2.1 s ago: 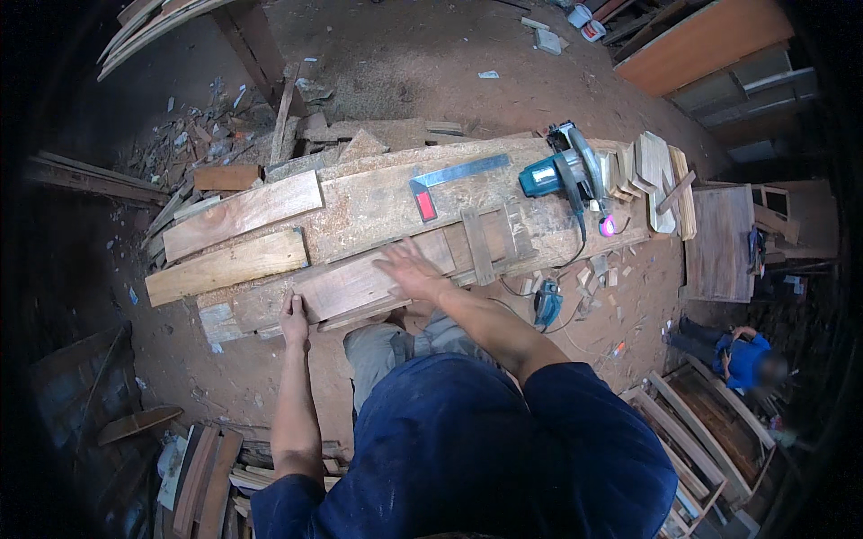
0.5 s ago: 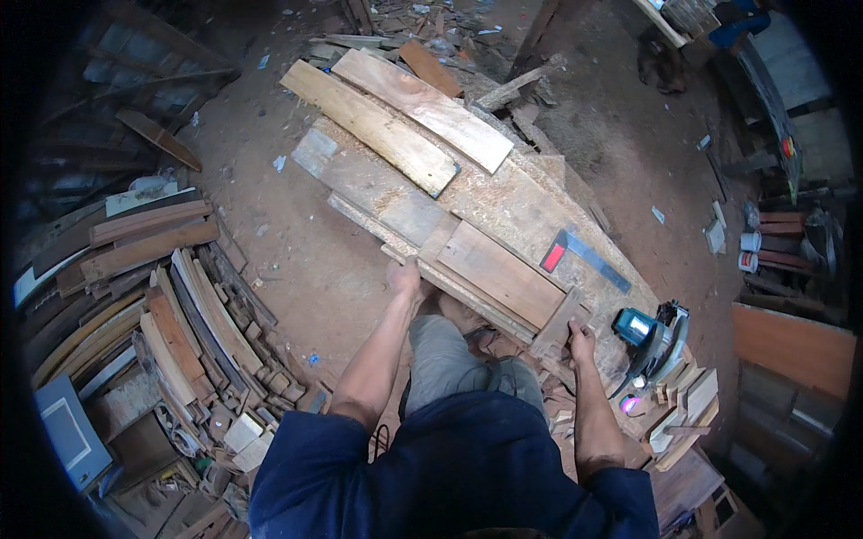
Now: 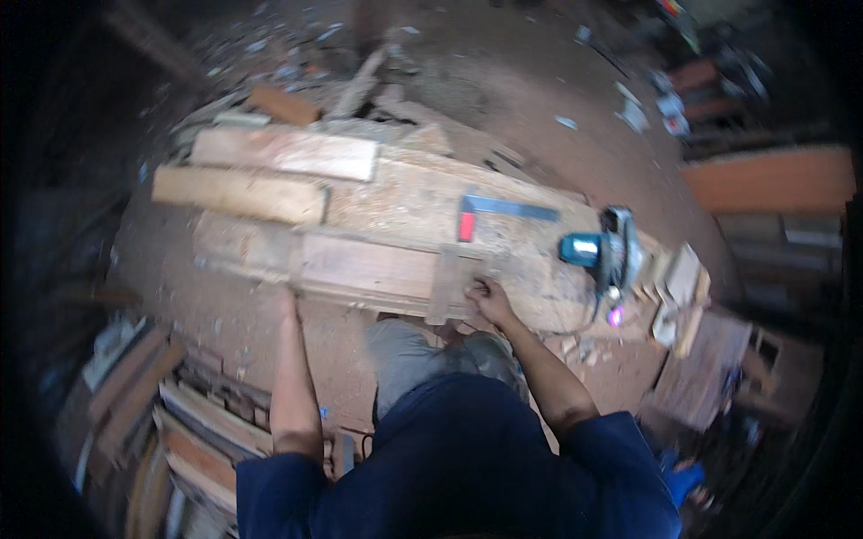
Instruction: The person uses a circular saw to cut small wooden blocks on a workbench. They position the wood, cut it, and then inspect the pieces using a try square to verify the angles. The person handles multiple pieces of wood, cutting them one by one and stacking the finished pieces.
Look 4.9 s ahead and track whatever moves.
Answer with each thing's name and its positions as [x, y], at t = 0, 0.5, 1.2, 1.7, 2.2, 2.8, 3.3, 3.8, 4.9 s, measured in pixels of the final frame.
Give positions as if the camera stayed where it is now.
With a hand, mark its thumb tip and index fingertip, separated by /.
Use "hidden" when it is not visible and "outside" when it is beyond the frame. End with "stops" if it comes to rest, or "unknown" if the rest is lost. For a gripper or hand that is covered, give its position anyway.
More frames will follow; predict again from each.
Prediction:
long pinkish wooden plank: [374, 268] [388, 275] [391, 264] [400, 266] [414, 269] [427, 271] [445, 273] stops
left hand: [295, 269]/[282, 274] [295, 227]/[303, 234] [314, 235]/[318, 244] [323, 240]/[326, 244] [341, 242]/[342, 246] [355, 245]/[353, 249] [371, 249]/[365, 250] [364, 250]/[364, 253] [372, 261]/[361, 260]
right hand: [482, 289]/[492, 276] [548, 452]/[557, 451] [484, 319]/[503, 302] [470, 279]/[485, 273] [489, 278]/[489, 276] [502, 277]/[502, 274] [501, 286]/[525, 269] [475, 308]/[492, 260] [471, 317]/[480, 268]

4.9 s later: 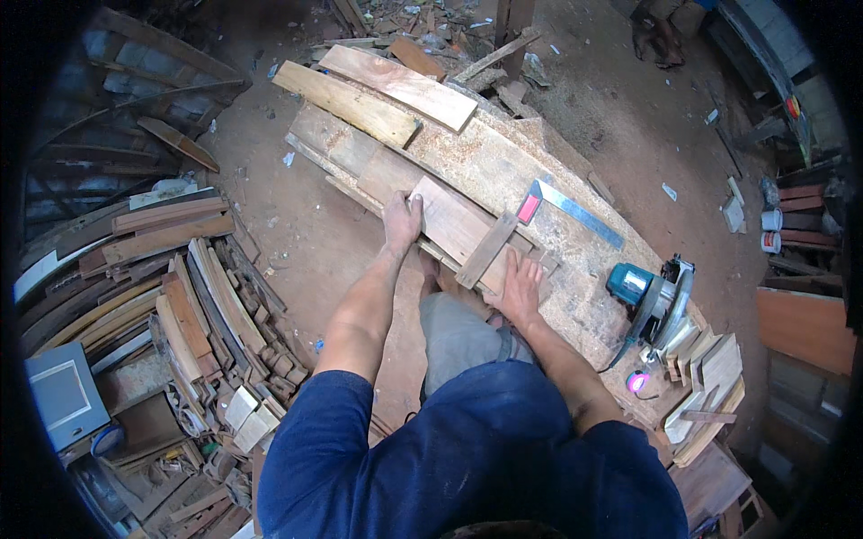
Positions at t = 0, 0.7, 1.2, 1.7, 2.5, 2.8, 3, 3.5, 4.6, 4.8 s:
long pinkish wooden plank: [475, 240] [459, 227] [465, 228] [459, 223] [460, 224] [458, 222] [468, 231] [472, 238] [489, 259] [489, 262]
wooden cutting jig with crossbar: [487, 249] [493, 244] [496, 240] [500, 237] [499, 237] [493, 247] [494, 244] [489, 247] [476, 255] [476, 255]
left hand: [416, 198]/[407, 196] [508, 261]/[481, 235] [503, 256]/[484, 245] [504, 260]/[486, 247] [505, 257]/[486, 254] [503, 261]/[481, 251] [511, 263]/[479, 245] [508, 264]/[474, 249] [508, 236]/[495, 239] [508, 235]/[493, 240]
right hand: [486, 295]/[514, 247] [537, 320]/[558, 270] [549, 312]/[565, 262] [557, 296]/[556, 274] [544, 305]/[558, 261] [537, 313]/[554, 266] [537, 314]/[554, 263] [532, 319]/[549, 268] [535, 324]/[545, 277] [533, 327]/[542, 279]

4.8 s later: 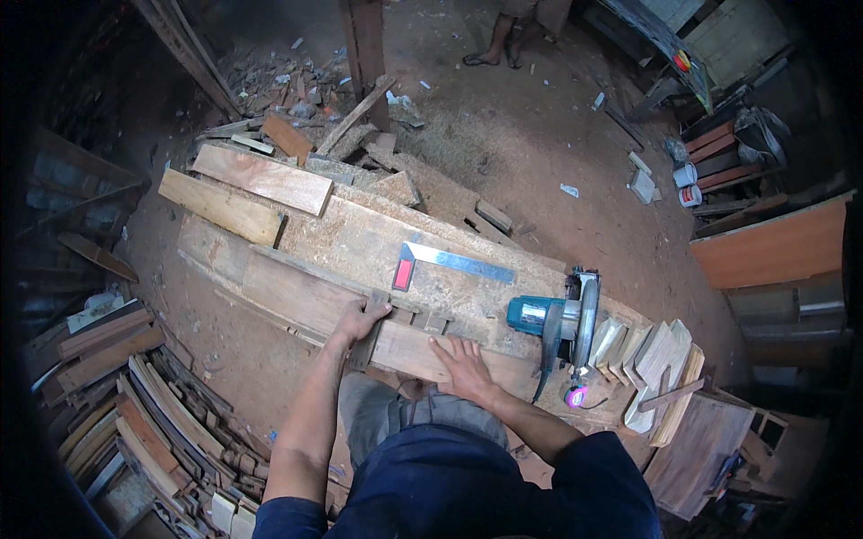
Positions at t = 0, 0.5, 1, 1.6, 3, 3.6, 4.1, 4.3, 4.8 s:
long pinkish wooden plank: [379, 337] [384, 330] [381, 329] [372, 326] [369, 320] [392, 329] [383, 320] [376, 321] [385, 325]
left hand: [389, 307]/[380, 312] [385, 325]/[356, 309] [355, 311]/[358, 313] [355, 311]/[355, 311] [360, 304]/[361, 306] [359, 298]/[362, 283] [357, 298]/[360, 276] [365, 312]/[345, 287] [391, 312]/[361, 296]
right hand: [441, 386]/[434, 340] [425, 368]/[421, 325] [420, 370]/[419, 324] [409, 363]/[416, 305] [390, 355]/[403, 298] [492, 498]/[494, 503] [481, 445]/[490, 441] [475, 390]/[492, 380] [535, 339]/[560, 330]

